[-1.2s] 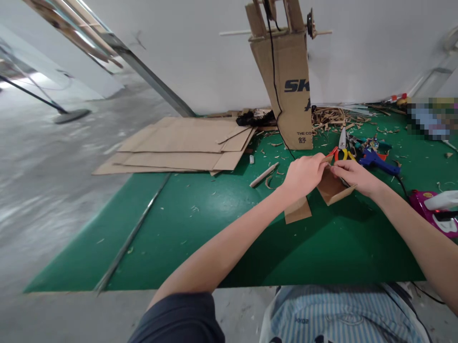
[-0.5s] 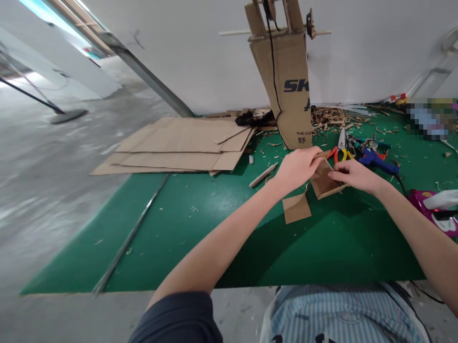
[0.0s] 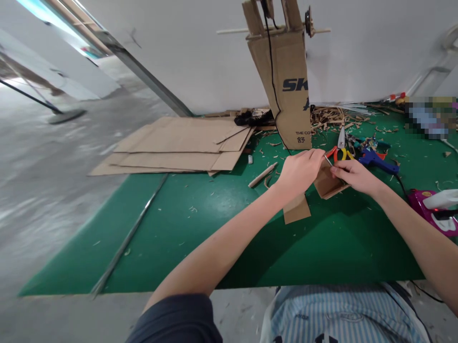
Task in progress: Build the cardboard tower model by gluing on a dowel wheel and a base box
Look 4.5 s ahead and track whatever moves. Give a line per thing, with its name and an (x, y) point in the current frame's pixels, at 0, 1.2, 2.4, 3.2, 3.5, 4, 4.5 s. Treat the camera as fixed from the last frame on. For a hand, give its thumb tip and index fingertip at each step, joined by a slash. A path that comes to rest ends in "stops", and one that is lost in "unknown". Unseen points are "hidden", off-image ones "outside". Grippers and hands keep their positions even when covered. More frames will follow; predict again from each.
folded U-shaped cardboard strip: (329, 182) (329, 185) (334, 184) (324, 171) (316, 178) (300, 186) (293, 185)
thin metal rod: (328, 162) (328, 162) (330, 161) (336, 156) (337, 155) (330, 166) (324, 173)
left hand: (320, 157)/(319, 158) (324, 160)/(322, 158) (323, 161)/(321, 163) (315, 152)/(314, 150) (319, 158)/(318, 153) (322, 172)/(317, 172) (314, 175)/(315, 176)
right hand: (328, 169)/(335, 179) (325, 168)/(333, 170) (328, 164)/(333, 172) (330, 163)/(343, 162) (336, 154)/(338, 153) (329, 170)/(322, 173) (326, 175)/(319, 181)

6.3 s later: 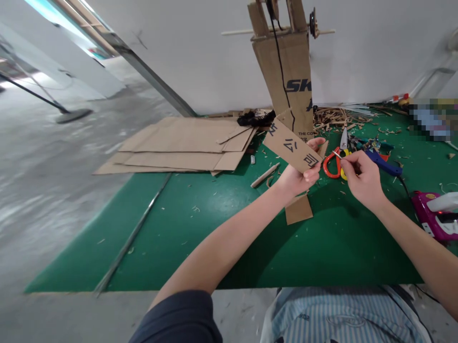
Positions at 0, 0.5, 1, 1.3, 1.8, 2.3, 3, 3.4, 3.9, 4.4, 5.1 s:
folded U-shaped cardboard strip: (291, 147) (296, 147) (298, 154) (300, 162) (302, 160) (307, 166) (311, 163) (314, 174) (309, 156) (243, 112) (312, 153)
thin metal rod: (338, 155) (332, 160) (337, 166) hidden hidden hidden hidden hidden (352, 161) (350, 145) (308, 193)
left hand: (320, 151)/(325, 142) (317, 160)/(320, 155) (325, 155)/(328, 152) (333, 159)/(331, 155) (333, 158)/(328, 154) (336, 163)/(333, 160) (337, 162)/(345, 161) (340, 168)/(349, 173) (333, 155)/(344, 151) (279, 123)/(288, 106) (304, 141)/(308, 130)
right hand: (340, 161)/(340, 167) (338, 166)/(339, 173) (335, 166)/(344, 175) (340, 169)/(349, 177) (336, 169)/(347, 178) (340, 169)/(348, 179) (345, 167)/(350, 176) (350, 179)/(351, 185) (344, 167)/(352, 174) (351, 150)/(353, 163) (331, 173)/(325, 158)

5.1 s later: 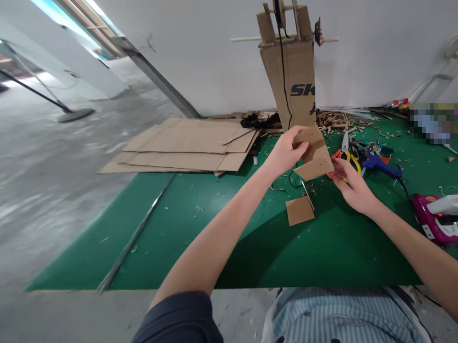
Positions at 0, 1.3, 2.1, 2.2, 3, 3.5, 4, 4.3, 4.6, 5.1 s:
folded U-shaped cardboard strip: (315, 155) (336, 156) (328, 160) (325, 162) (326, 154) (306, 179) stops
black string: (286, 93) (256, 95) (234, 87) (266, 91) (271, 95) stops
pointed beige stick: (269, 176) (269, 176) (269, 176) (269, 176) (272, 169) (266, 164) (261, 160) (258, 157) (252, 139) (314, 168)
small white cap: (255, 160) (255, 160) (255, 160) (255, 160) (255, 160) (255, 160) (259, 152) (262, 147) (264, 143) (320, 172)
left hand: (307, 144)/(311, 133) (274, 142)/(269, 143) (250, 114)/(239, 119) (263, 129)/(258, 132) (278, 165)/(273, 166) unknown
right hand: (333, 175)/(328, 160) (335, 171)/(353, 143) (331, 177)/(344, 149) (330, 178)/(342, 150) (328, 175)/(341, 149) (314, 194)/(324, 171) (336, 175)/(332, 167) (331, 180)/(327, 171) (330, 177)/(326, 163) (323, 185)/(309, 180)

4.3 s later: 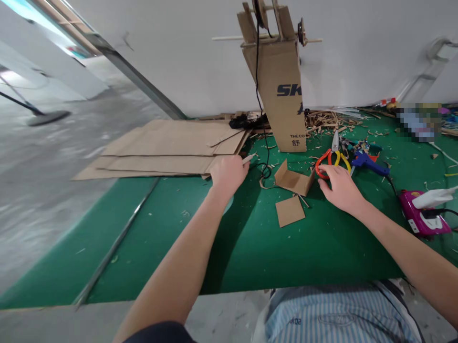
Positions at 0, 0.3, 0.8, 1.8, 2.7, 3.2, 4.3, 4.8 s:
folded U-shaped cardboard strip: (294, 180) (294, 180) (294, 180) (294, 180) (295, 179) (295, 173) (303, 169) (300, 163)
pointed beige stick: (248, 159) (239, 141) (302, 169) (305, 179) (238, 186) stops
small white cap: (249, 150) (250, 145) (306, 173) hidden hidden hidden hidden hidden
blue hot glue gun: (366, 162) (366, 162) (366, 162) (366, 162) (362, 147) (339, 163) (343, 169) (332, 181)
left hand: (248, 164)/(241, 168) (252, 147)/(252, 156) (310, 178)/(304, 187) (299, 182)/(296, 189) (284, 180)/(277, 178) (277, 169)/(273, 164) (296, 189)/(291, 166) (287, 177)/(286, 158)
right hand: (321, 180)/(317, 171) (319, 177)/(314, 163) (310, 186)/(297, 180) (314, 174)/(309, 172) (366, 158)/(369, 150) (324, 166)/(324, 172) (328, 169)/(326, 175) (313, 186)/(322, 191)

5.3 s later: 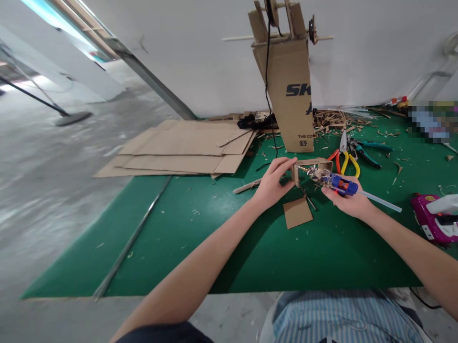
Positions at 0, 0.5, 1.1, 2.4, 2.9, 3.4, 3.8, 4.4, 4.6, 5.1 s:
right hand: (318, 192)/(332, 195) (318, 192)/(333, 196) (319, 192)/(331, 198) (318, 194)/(330, 200) (318, 195)/(331, 200) (318, 197)/(334, 202) (319, 198)/(334, 204) (318, 199)/(332, 205) (319, 199)/(332, 205) (324, 189)/(337, 196)

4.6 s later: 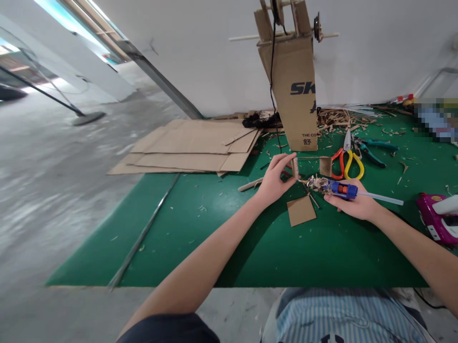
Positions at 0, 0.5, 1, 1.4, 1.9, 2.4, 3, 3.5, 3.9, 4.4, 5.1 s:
blue hot glue gun: (340, 190) (349, 184) (345, 187) (344, 186) (346, 186) (345, 185) (345, 185) (347, 184) (344, 185) (346, 184) (348, 182)
right hand: (322, 197)/(335, 204) (327, 187)/(341, 194) (324, 189)/(339, 197) (325, 189)/(340, 197) (325, 188)/(340, 196) (325, 188)/(339, 196) (325, 187)/(340, 195) (327, 186)/(343, 195) (324, 188)/(339, 197) (327, 186)/(341, 195) (328, 185)/(343, 194)

